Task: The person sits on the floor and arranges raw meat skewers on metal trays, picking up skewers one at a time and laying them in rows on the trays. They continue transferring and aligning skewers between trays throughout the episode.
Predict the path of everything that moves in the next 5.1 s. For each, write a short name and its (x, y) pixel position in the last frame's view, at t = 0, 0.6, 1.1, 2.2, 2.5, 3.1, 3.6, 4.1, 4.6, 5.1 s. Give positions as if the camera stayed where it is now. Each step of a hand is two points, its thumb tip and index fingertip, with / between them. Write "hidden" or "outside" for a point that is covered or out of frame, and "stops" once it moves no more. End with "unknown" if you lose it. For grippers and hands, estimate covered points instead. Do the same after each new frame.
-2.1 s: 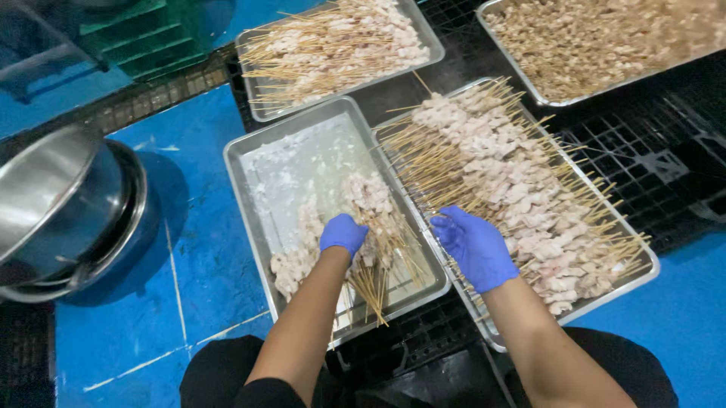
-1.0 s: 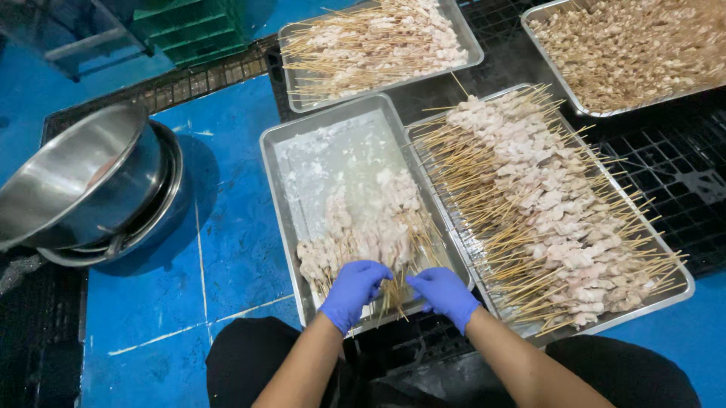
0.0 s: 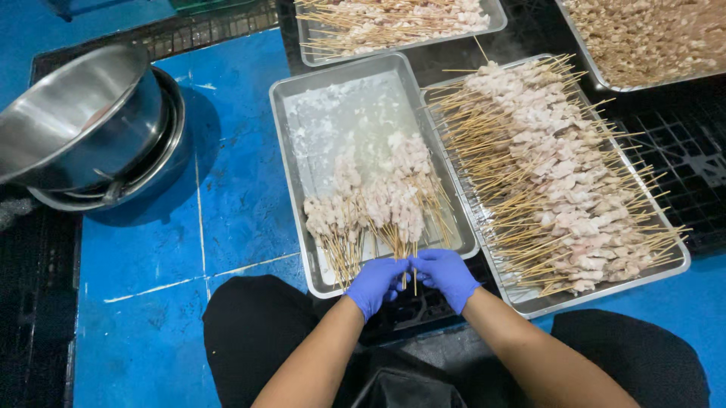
small bunch of raw meat skewers: (413, 232) (431, 229) (454, 222) (439, 227) (431, 233) (446, 227) (447, 220) (468, 220) (437, 228) (485, 171)
left hand: (406, 264)/(408, 272) (424, 263)/(425, 266) (428, 268)/(428, 271) (430, 267)/(433, 267) (429, 270)/(430, 273) (420, 270)/(427, 264) (394, 261)/(403, 260) (385, 261)/(398, 261) (423, 274)/(430, 273) (436, 234)/(438, 226)
right hand: (414, 260)/(409, 262) (432, 251)/(430, 255) (471, 234)/(466, 239) (434, 252)/(435, 258) (428, 256)/(435, 265) (446, 243)/(451, 251) (442, 248)/(446, 256) (485, 245)/(492, 255) (424, 262)/(422, 265) (476, 215)/(466, 216)

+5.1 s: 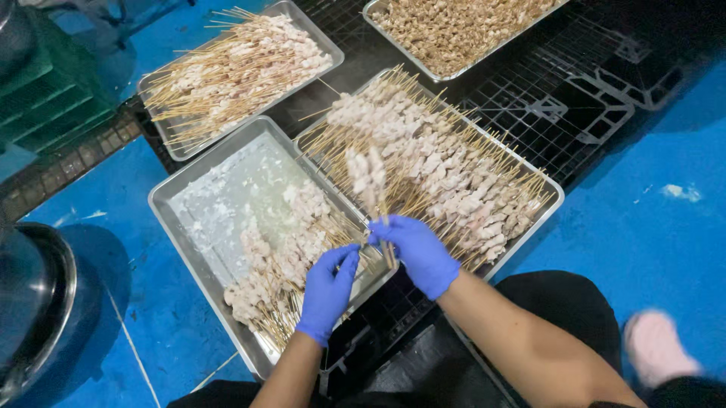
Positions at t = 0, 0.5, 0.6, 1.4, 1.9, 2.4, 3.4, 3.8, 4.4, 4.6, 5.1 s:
small bunch of raw meat skewers: (370, 187) (460, 170) (470, 170) (431, 167) hidden hidden hidden hidden hidden hidden hidden
raw meat skewer: hidden (408, 176) (410, 174) (397, 180) (325, 228) (392, 211) hidden hidden hidden hidden hidden
left hand: (355, 260)/(356, 252) (387, 216)/(382, 208) (388, 217)/(385, 213) (363, 220)/(360, 217) (278, 248)/(281, 240) (342, 237)/(347, 229) (322, 283)/(316, 268) (306, 299)/(308, 305) (355, 270)/(362, 278) (356, 259)/(369, 268) (350, 264)/(357, 274)
right hand: (380, 228)/(374, 232) (452, 195)/(443, 199) (457, 196)/(451, 200) (414, 190)/(407, 192) (370, 251)/(366, 258) (330, 394)/(324, 389) (357, 347)/(363, 344) (345, 291)/(357, 284) (364, 263)/(375, 269) (366, 270)/(368, 278) (369, 269)/(372, 272)

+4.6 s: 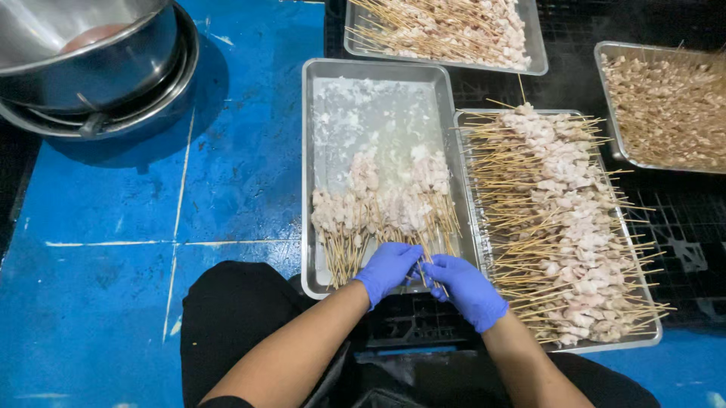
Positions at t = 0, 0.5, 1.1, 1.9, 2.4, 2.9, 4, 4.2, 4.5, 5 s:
bunch of raw meat skewers: (406, 227) (413, 221) (454, 233) (437, 223) (460, 219) (433, 226) (433, 226) (431, 221) stops
left hand: (421, 249)/(423, 263) (417, 250)/(413, 260) (403, 251)/(396, 259) (412, 260)/(408, 270) (409, 257)/(406, 264) (417, 265)/(420, 262) (409, 258)/(416, 252) stops
right hand: (427, 265)/(423, 272) (431, 266)/(428, 269) (495, 265)/(501, 265) (423, 257)/(422, 260) (445, 251)/(441, 254) (423, 261)/(418, 257) (412, 262)/(413, 258) (414, 260)/(415, 257) (412, 258)/(415, 254) (416, 261)/(418, 251)

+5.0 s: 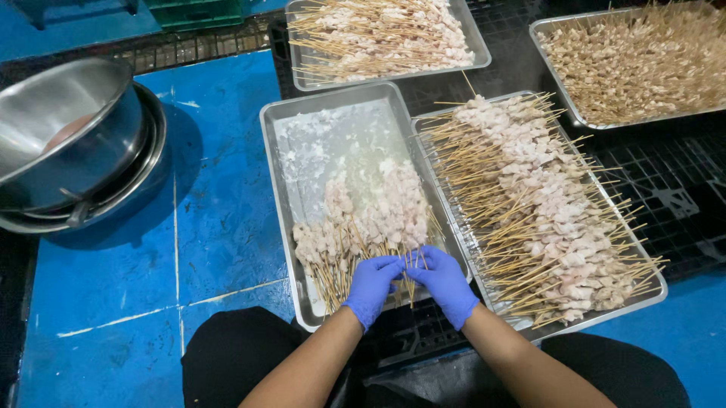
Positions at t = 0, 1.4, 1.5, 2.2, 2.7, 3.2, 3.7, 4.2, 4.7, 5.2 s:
bunch of raw meat skewers: (408, 229) (535, 216) (572, 233) (550, 234) hidden hidden hidden hidden hidden hidden
left hand: (400, 264)/(404, 264) (449, 294)/(459, 291) (445, 292)/(455, 291) (427, 286)/(436, 286) (425, 281)/(431, 282) (426, 277)/(433, 277) (419, 267)/(427, 269) (429, 273)/(436, 276) (446, 282)/(453, 283) (445, 282)/(452, 283)
right hand: (409, 269)/(409, 259) (525, 267)/(514, 265) (551, 266)/(539, 260) (518, 244)/(506, 241) (494, 253)/(465, 255) (528, 241)/(523, 238) (542, 244)/(544, 232) (540, 276)/(545, 272) (551, 300)/(570, 306) (550, 299)/(567, 298)

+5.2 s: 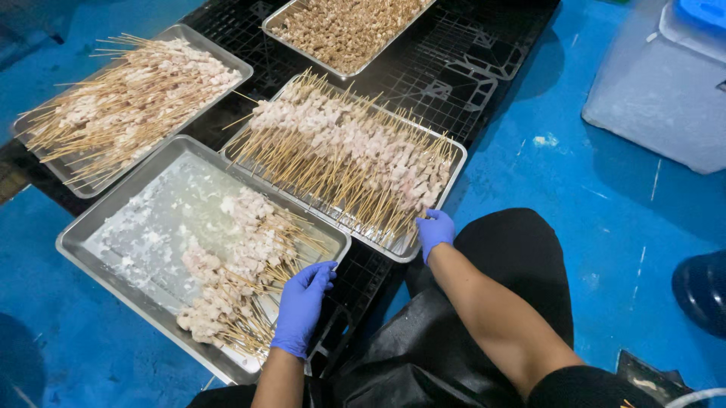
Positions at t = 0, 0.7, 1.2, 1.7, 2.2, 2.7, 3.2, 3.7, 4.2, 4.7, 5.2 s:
raw meat skewer: hidden hidden hidden hidden (277, 213) (282, 208) (274, 192) (309, 233) (295, 237) (330, 215) (430, 207)
raw meat skewer: hidden hidden hidden hidden hidden hidden hidden hidden (282, 239) (264, 241) (279, 232)
raw meat skewer: hidden hidden hidden hidden hidden hidden hidden hidden hidden (273, 240) (288, 229)
left hand: (327, 269)/(336, 265) (269, 262)/(273, 256) (255, 264)/(257, 257) (210, 273)/(206, 264) (280, 283)/(281, 289) (353, 281)/(353, 280) (329, 245)/(328, 251) (333, 249)/(348, 258) (316, 268)/(323, 262) (279, 277)/(287, 274) (306, 274)/(314, 269)
right hand: (415, 217)/(425, 208) (430, 209)/(425, 212) (425, 209)/(426, 200) (393, 202)/(394, 194) (298, 229)/(310, 209) (305, 224)/(320, 213) (306, 188)/(309, 188) (354, 256)/(353, 267) (329, 278)/(324, 280) (359, 248)/(362, 245) (415, 229)/(412, 231)

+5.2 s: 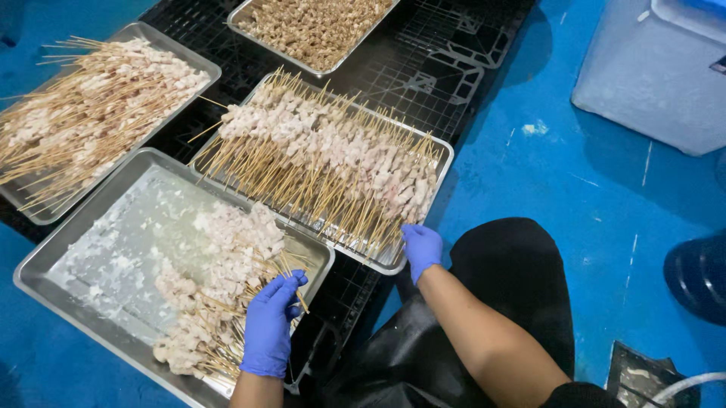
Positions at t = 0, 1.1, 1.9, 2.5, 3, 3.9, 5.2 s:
raw meat skewer: (261, 240) (286, 238) (329, 218) (418, 194) (423, 190) hidden hidden
raw meat skewer: (270, 236) (290, 230) (260, 230) (266, 220) (271, 230) (273, 219) (309, 235)
left hand: (292, 281)/(300, 276) (312, 283)/(315, 272) (270, 279)/(265, 276) (291, 270)/(296, 262) (294, 277)/(301, 269) (287, 281)/(291, 270) (321, 286)/(329, 272)
right hand: (403, 224)/(400, 227) (322, 292)/(320, 288) (385, 239)/(386, 235) (397, 220)/(397, 216) (403, 209)/(410, 207) (323, 280)/(323, 280) (323, 299)/(317, 297)

